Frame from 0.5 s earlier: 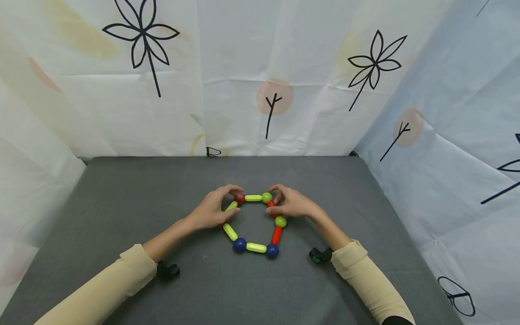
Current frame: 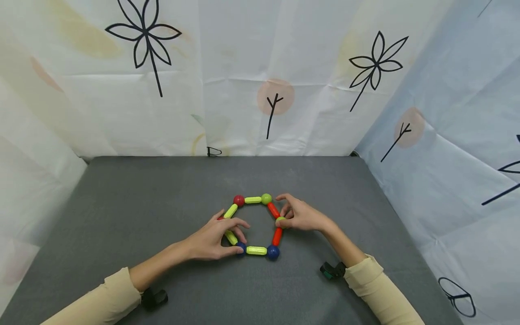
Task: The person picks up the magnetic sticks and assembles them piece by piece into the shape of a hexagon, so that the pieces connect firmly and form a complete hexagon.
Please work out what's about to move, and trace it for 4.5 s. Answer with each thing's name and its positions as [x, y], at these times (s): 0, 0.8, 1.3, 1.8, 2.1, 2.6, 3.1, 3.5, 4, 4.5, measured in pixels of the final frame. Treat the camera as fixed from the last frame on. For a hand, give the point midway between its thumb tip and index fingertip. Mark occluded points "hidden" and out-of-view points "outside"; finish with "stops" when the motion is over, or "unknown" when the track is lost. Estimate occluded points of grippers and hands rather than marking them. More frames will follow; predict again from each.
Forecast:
colorful magnetic stick-and-ball hexagon: [253, 226] [252, 223] [251, 212] [251, 210] [251, 210] [253, 210] [251, 210] [252, 210] [251, 210] hidden
left hand: [244, 241] [224, 216] [225, 207] [225, 207] [227, 207] [231, 200] [238, 189] [234, 191] [235, 203] unknown
right hand: [274, 212] [277, 210] [275, 200] [276, 198] [273, 200] [273, 199] [271, 200] [274, 200] [274, 202] unknown

